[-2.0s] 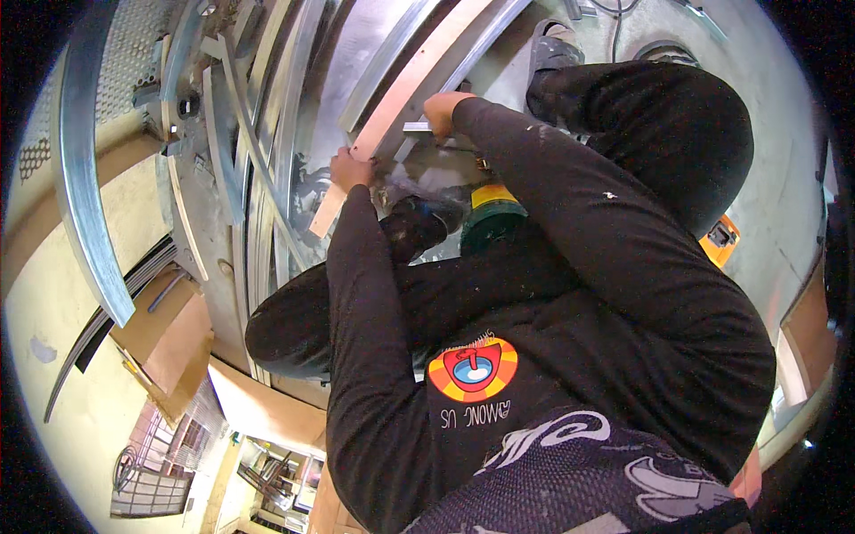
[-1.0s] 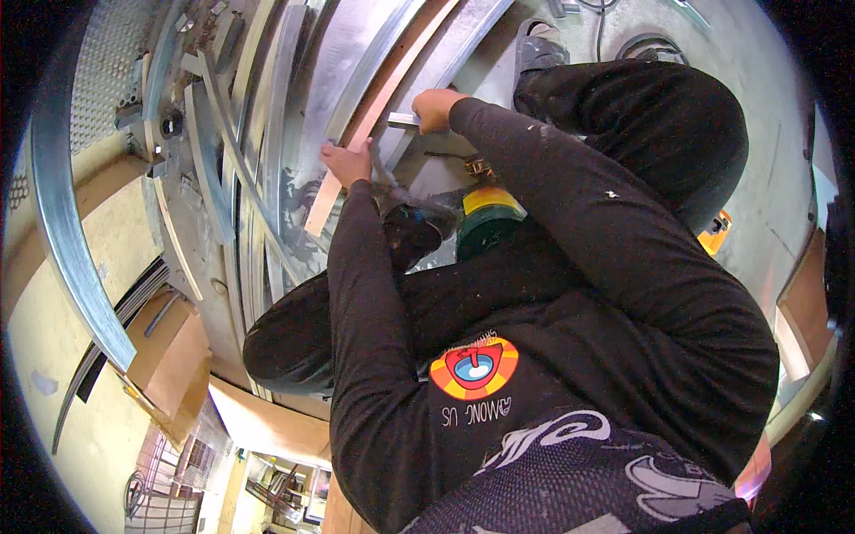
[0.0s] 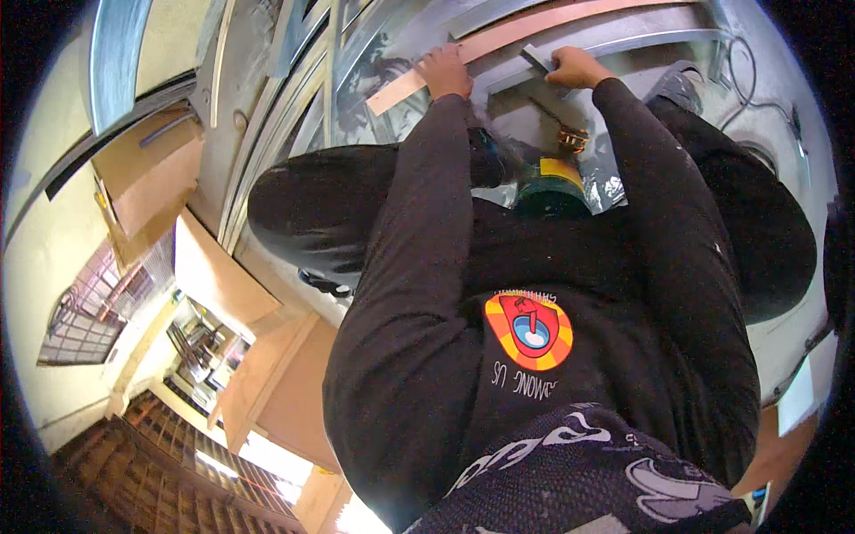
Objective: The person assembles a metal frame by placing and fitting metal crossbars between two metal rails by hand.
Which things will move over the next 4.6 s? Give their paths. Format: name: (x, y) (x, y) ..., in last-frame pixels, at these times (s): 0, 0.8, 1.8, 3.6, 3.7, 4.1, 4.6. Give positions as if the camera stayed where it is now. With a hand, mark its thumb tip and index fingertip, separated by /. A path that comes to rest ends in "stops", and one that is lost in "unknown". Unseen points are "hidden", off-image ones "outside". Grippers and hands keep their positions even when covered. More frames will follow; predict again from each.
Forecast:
short metal crossbar: (541, 61) (546, 65) (546, 74) (578, 80) stops
long wooden strip: (514, 28) (531, 26) (532, 7) stops
long metal rail: (528, 3) (528, 3) (528, 3) outside outside outside outside
left hand: (461, 69)/(451, 52) (470, 52)/(443, 37) (395, 141)/(372, 137) (534, 21)/outside (504, 14)/outside (548, 22)/outside (545, 20)/outside
right hand: (547, 78)/(558, 68) (555, 78)/(566, 68) (562, 87)/(567, 77) (714, 216)/(730, 220) (742, 139)/(752, 140) (720, 57)/(725, 55) (696, 42)/(698, 47)

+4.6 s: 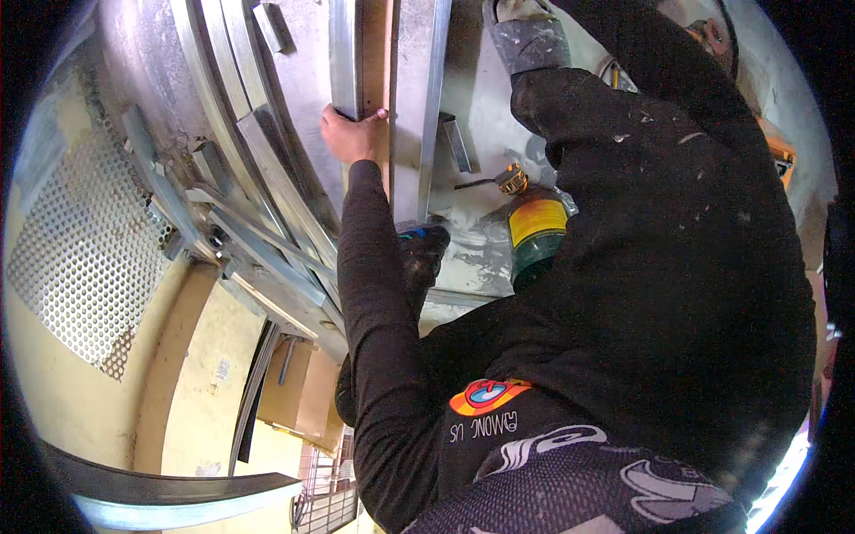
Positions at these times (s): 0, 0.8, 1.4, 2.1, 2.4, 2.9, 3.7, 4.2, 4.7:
short metal crossbar: hidden outside outside (391, 69) (414, 126) (388, 190) (391, 173) (395, 168) (395, 167)
long metal rail: (345, 33) (348, 33) (351, 34) (359, 128) stops
long metal rail: (437, 60) (437, 60) (437, 60) (437, 60) (437, 60) (436, 104) (436, 108) (436, 108) (432, 75)
left hand: (385, 114)/(333, 110) (390, 114)/(331, 113) (389, 116)/(334, 116) (385, 104)/(342, 99) (402, 123)/(409, 121) (387, 177)/(381, 188) (391, 158)/(390, 172) stops
right hand: outside outside outside (410, 78)/(406, 61) (446, 127)/(427, 113) (452, 116)/(435, 107) (454, 111)/(435, 104) (453, 108)/(436, 101) (468, 42)/(466, 32)

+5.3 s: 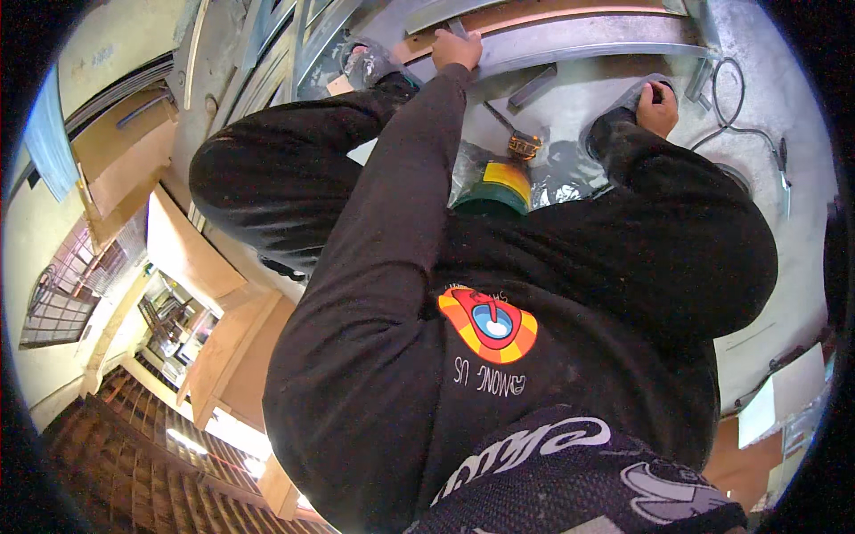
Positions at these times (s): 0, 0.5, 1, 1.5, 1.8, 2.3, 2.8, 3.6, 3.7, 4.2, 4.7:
left hand: (476, 33)/(446, 36) (488, 39)/(464, 32) (489, 39)/(471, 37) (491, 39)/(470, 34) (487, 37)/(468, 35) (482, 36)/(469, 31) (481, 36)/(458, 30) stops

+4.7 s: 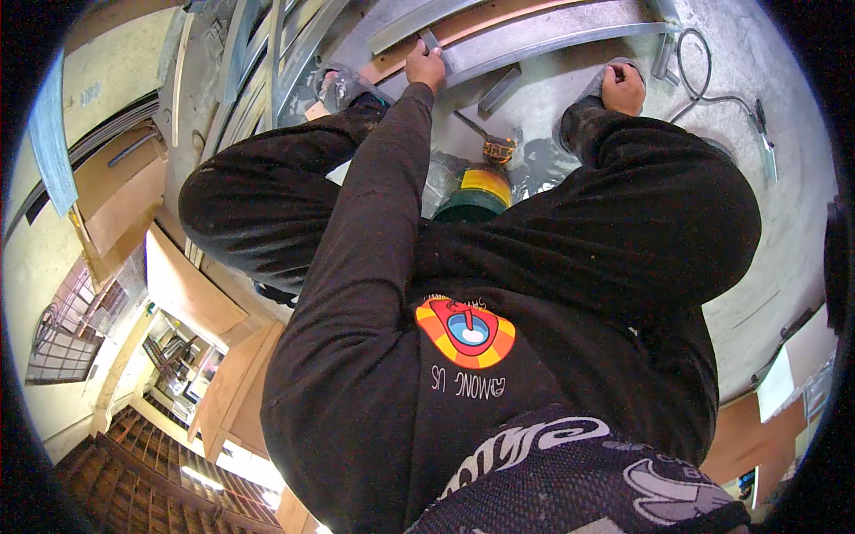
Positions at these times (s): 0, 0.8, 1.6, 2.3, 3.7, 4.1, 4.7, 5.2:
short metal crossbar: (663, 56) (663, 56) (663, 56) (663, 56) (636, 41) (493, 4) (499, 22) (494, 20)
left hand: (439, 50)/(422, 42) (436, 47)/(414, 41) (434, 51)/(417, 44) (416, 39)/(409, 43) (443, 157)/(467, 109) (434, 175)/(459, 137) (446, 165)/(471, 135) (443, 166)/(467, 140)
right hand: (608, 66)/(612, 64) (607, 68)/(610, 64) (604, 68)/(608, 66) (602, 65)/(604, 63) (647, 58)/(659, 58) (487, 22)/(498, 14) (497, 38)/(510, 28) (493, 37)/(506, 26)

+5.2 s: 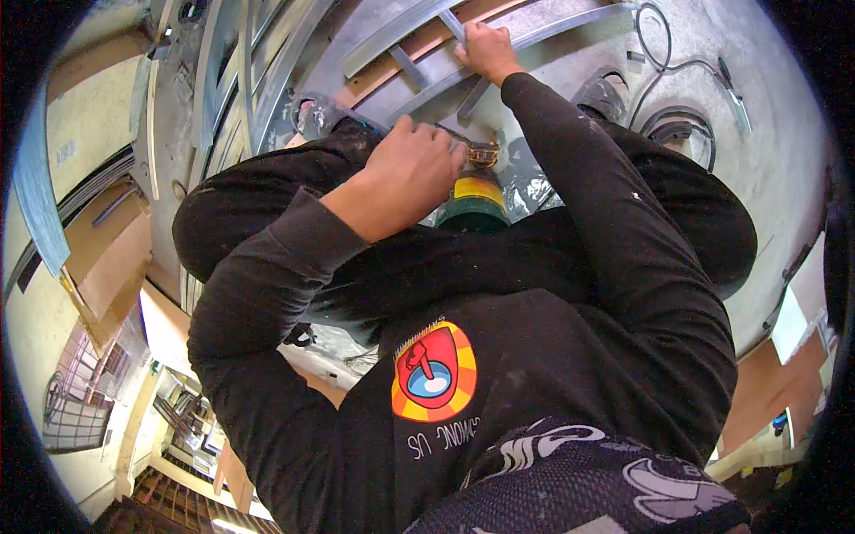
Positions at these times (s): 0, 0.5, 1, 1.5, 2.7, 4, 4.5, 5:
short metal crossbar: (473, 100) (473, 100) (473, 100) (473, 100) (473, 100) (473, 100) (473, 100) (494, 110)
left hand: (437, 179)/(456, 149) (434, 188)/(453, 149) (434, 183)/(451, 152) (433, 185)/(449, 152) (440, 184)/(451, 163) (430, 195)/(452, 161) (440, 199)/(472, 157) (435, 195)/(462, 153)
right hand: (458, 45)/(468, 32) (460, 46)/(469, 34) (454, 46)/(467, 38) (451, 46)/(464, 39) (404, 83)/(413, 70) (412, 61)/(421, 49) (496, 75)/(491, 64) (492, 102)/(493, 99)

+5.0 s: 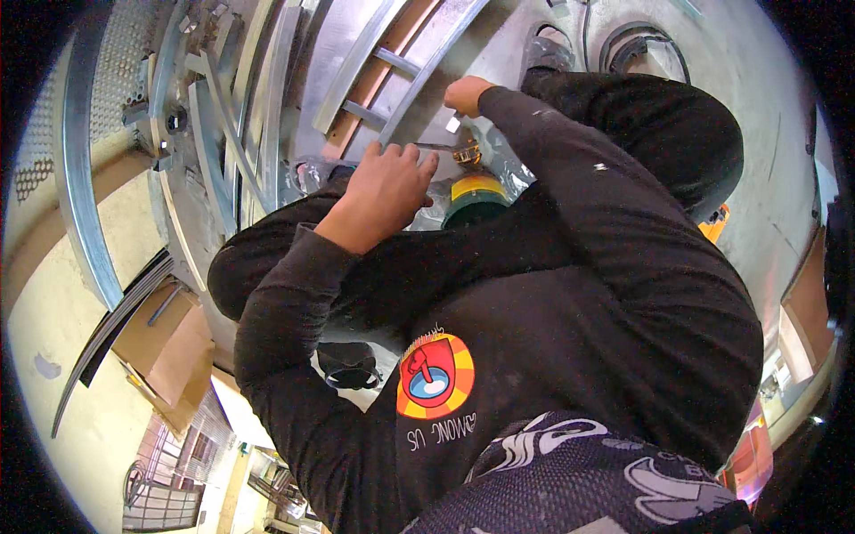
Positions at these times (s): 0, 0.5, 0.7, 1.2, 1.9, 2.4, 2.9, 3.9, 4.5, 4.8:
short metal crossbar: (461, 111) (423, 8) (424, 15) (426, 17) (426, 20) stops
left hand: (422, 201)/(430, 156) (418, 203)/(426, 154) (415, 205)/(421, 157) (414, 207)/(422, 161) (414, 209)/(417, 163) (417, 213)/(423, 164) (419, 204)/(428, 162) (412, 205)/(416, 161) (422, 217)/(425, 180) (421, 204)/(426, 171)
right hand: (458, 105)/(459, 103) (430, 13)/(435, 6) (424, 23)/(433, 14) (426, 27)/(432, 16) (421, 30)/(427, 18) (411, 21)/(422, 7) outside outside outside outside

